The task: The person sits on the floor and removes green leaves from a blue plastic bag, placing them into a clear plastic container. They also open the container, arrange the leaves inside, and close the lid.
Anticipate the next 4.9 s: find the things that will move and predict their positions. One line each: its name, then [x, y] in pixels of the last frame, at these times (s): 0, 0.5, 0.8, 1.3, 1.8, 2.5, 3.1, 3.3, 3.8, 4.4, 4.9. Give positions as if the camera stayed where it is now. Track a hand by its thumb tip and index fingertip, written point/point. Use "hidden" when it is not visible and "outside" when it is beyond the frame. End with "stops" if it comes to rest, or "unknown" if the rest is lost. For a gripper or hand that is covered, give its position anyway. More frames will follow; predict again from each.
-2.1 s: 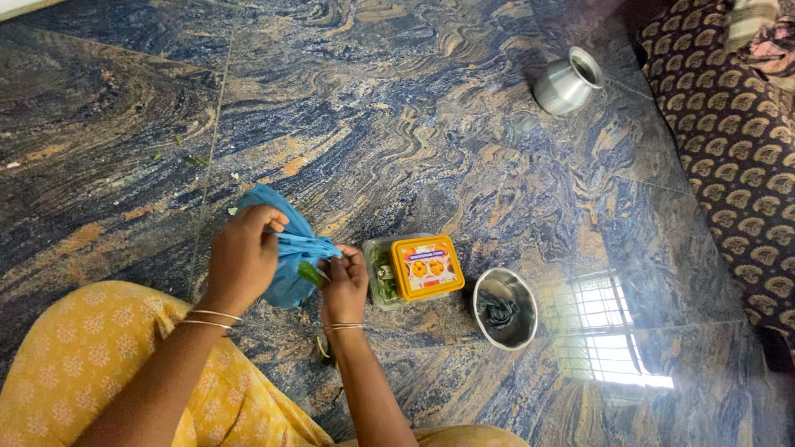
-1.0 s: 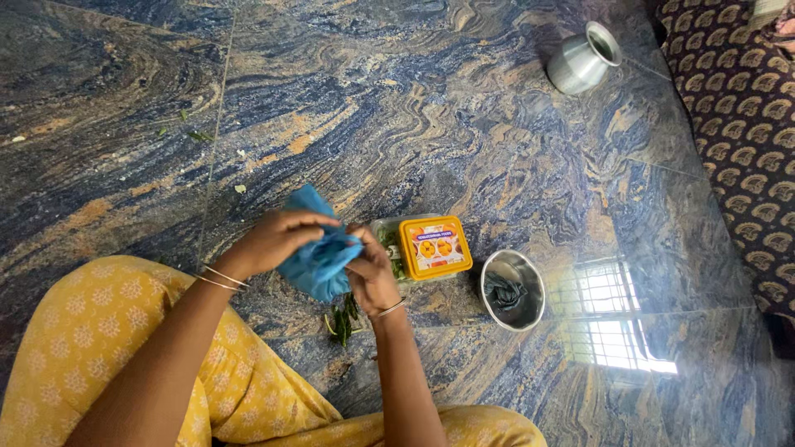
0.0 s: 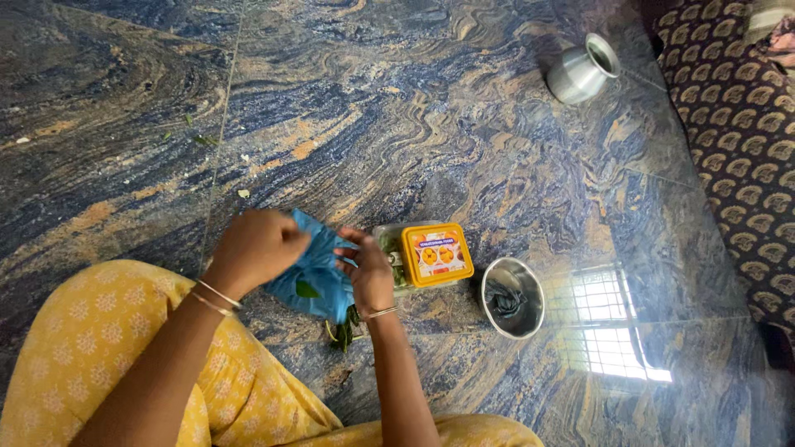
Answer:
blue plastic bag of leaves: [313, 271] [313, 268] [320, 236] [321, 255] [318, 257] [322, 251] [318, 234] [311, 228] [317, 256] [321, 236] [321, 216]
left hand: [300, 242]/[277, 260] [298, 249]/[308, 241] [308, 226]/[316, 218] [299, 226]/[303, 219] [288, 203]/[278, 212] [305, 206]/[306, 185] [319, 207]/[315, 208] [301, 184]/[303, 177] [327, 234]/[318, 223] [317, 232]/[321, 224] [261, 155]/[271, 157]
right hand: [370, 234]/[348, 229] [338, 255]/[334, 255] [341, 240]/[341, 243] [346, 239]/[354, 245] [356, 237]/[362, 243] [359, 230]/[362, 239] [357, 232]/[348, 240] [363, 235]/[368, 241] [357, 231]/[362, 229] [326, 251]/[325, 249] [401, 226]/[399, 228]

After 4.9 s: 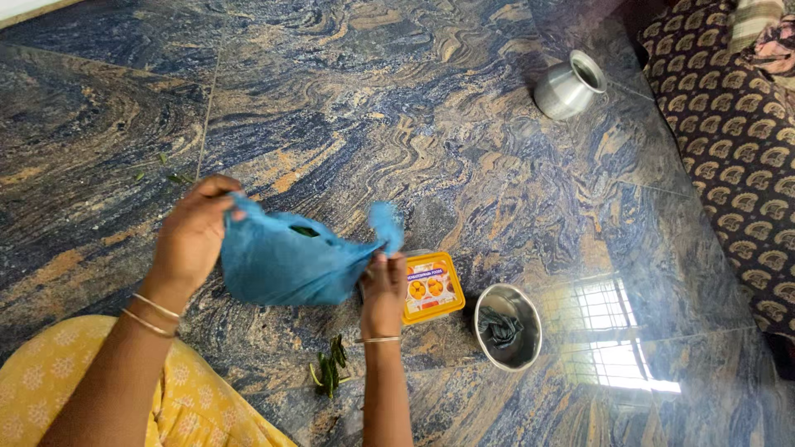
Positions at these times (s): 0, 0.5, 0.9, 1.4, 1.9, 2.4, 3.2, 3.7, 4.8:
blue plastic bag of leaves: [293, 258] [288, 259] [290, 279] [291, 248] [286, 254] stops
yellow lidded plastic box: [427, 287] [427, 287] [427, 287] [427, 287] [429, 280] [393, 285] [366, 296] [358, 281] [387, 313]
left hand: [228, 199]/[239, 199] [253, 353]/[256, 347] [225, 365]/[223, 349] [258, 314]/[256, 297] [322, 286]/[326, 278] [351, 284]/[352, 278] [329, 286]/[363, 308] [322, 280]/[358, 285] [350, 306]/[381, 309]
right hand: [382, 259]/[380, 261] [362, 281]/[366, 276] [303, 316]/[320, 244] [412, 275]/[422, 255] [398, 284]/[413, 269] [372, 310]/[376, 288] [347, 337]/[351, 308] [336, 332]/[347, 302] [361, 327]/[414, 294]

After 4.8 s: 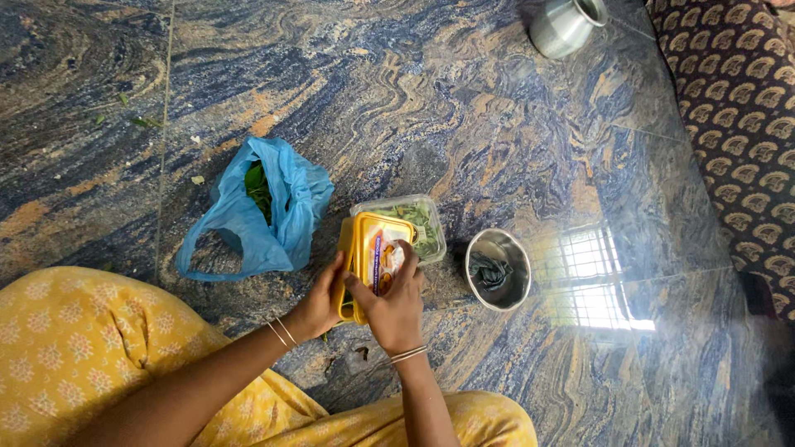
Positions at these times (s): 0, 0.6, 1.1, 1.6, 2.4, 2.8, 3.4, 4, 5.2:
blue plastic bag of leaves: [266, 206] [266, 206] [266, 206] [266, 206] [266, 206] [266, 206] [266, 206] [266, 206] [259, 236]
yellow lidded plastic box: [375, 264] [376, 268] [379, 266] [388, 267] [397, 311] [390, 300] [388, 300] [387, 298] [396, 317]
left hand: [336, 258]/[369, 260] [343, 262]/[379, 265] [341, 252]/[383, 261] [355, 258]/[391, 276] [378, 305]/[364, 303] [365, 295]/[358, 283] [360, 298]/[345, 290] [358, 298]/[348, 280] [193, 229]/[221, 211]
right hand: [349, 280]/[404, 246] [366, 278]/[403, 249] [458, 255]/[438, 242] [352, 294]/[420, 239] [386, 343]/[420, 276] [388, 318]/[418, 266] [419, 308]/[420, 290] [418, 301]/[418, 294] [285, 267]/[265, 251]

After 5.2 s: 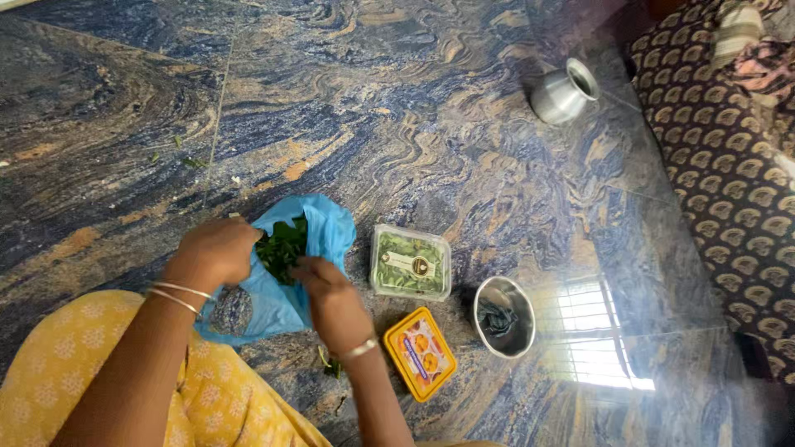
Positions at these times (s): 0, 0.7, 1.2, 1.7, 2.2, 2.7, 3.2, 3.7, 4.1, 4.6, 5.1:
blue plastic bag of leaves: [288, 263] [305, 257] [276, 246] [276, 245] [271, 240] [260, 231] [262, 233] [265, 230] [254, 225] stops
clear plastic container with hinged lid: [411, 263] [411, 263] [405, 257] [367, 280] [359, 275] [354, 281] [356, 286] stops
left hand: [234, 254]/[258, 239] [237, 245]/[272, 215] [240, 261]/[216, 197] [248, 257]/[226, 211] [238, 239]/[217, 192] [233, 236]/[208, 190] [236, 238]/[214, 193] [252, 222]/[232, 177] [326, 265]/[338, 243] [314, 264]/[323, 250] [311, 267]/[325, 247]
right hand: [316, 290]/[300, 274] [333, 291]/[353, 225] [390, 258]/[419, 249] [366, 303]/[376, 242] [324, 330]/[359, 274] [436, 294]/[430, 274] [450, 288]/[466, 268] [450, 289]/[468, 270] [408, 282]/[399, 267] [407, 290]/[394, 259] [399, 288]/[393, 281]

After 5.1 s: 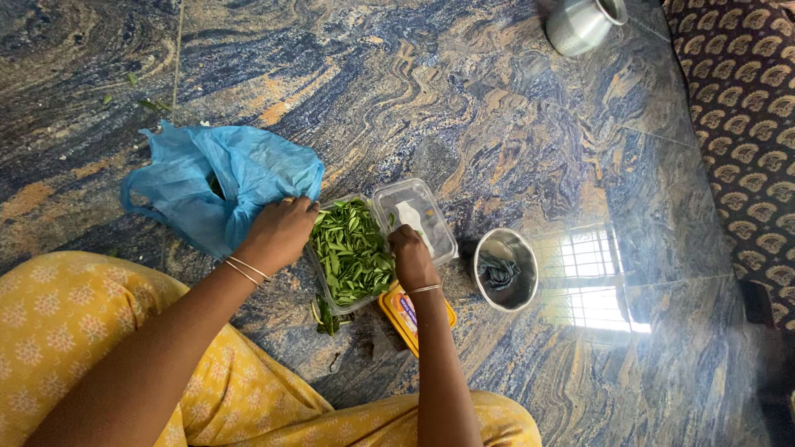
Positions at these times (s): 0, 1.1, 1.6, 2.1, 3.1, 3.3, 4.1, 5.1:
left hand: [300, 229]/[314, 207] [301, 229]/[316, 207] [300, 227]/[317, 206] [301, 227]/[316, 207] [300, 225]/[315, 210] [302, 227]/[318, 209] [302, 225]/[316, 222] [312, 215]/[346, 217]
right hand: [397, 250]/[390, 242] [413, 253]/[409, 238] [429, 235]/[420, 226] [406, 239]/[401, 234] [375, 244]/[381, 240] [393, 255]/[393, 249] [394, 315]/[386, 303] [395, 277]/[394, 262]

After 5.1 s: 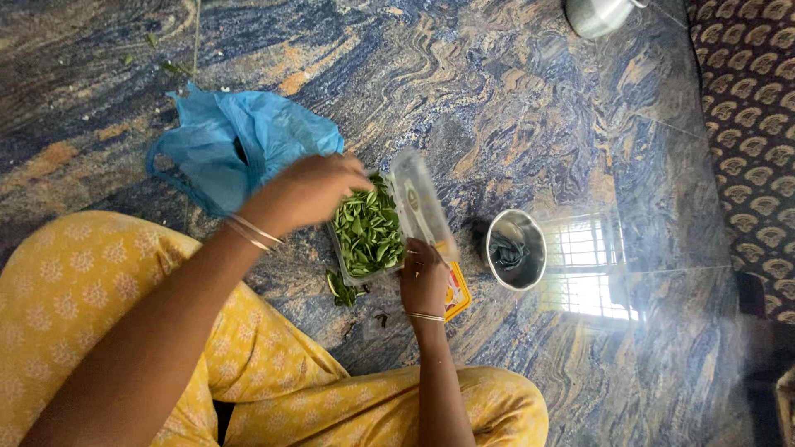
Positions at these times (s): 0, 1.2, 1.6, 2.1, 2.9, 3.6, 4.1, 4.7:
blue plastic bag of leaves: [246, 147] [289, 164] [278, 169] [274, 181] [280, 177] [283, 181] [289, 179] [291, 173]
clear plastic container with hinged lid: [369, 228] [355, 215] stops
left hand: [333, 189]/[366, 192] [265, 152]/[269, 139] [232, 158]/[247, 137] [216, 176]/[238, 144] [212, 205]/[245, 134] [220, 201]/[242, 141] [228, 206]/[267, 123] [225, 222]/[274, 122]
right hand: [410, 254]/[409, 240] [354, 189]/[364, 203] [289, 175]/[277, 148] [279, 195]/[270, 182] [270, 188]/[255, 171] [319, 174]/[321, 166] [300, 198]/[294, 186] [250, 167]/[278, 137]

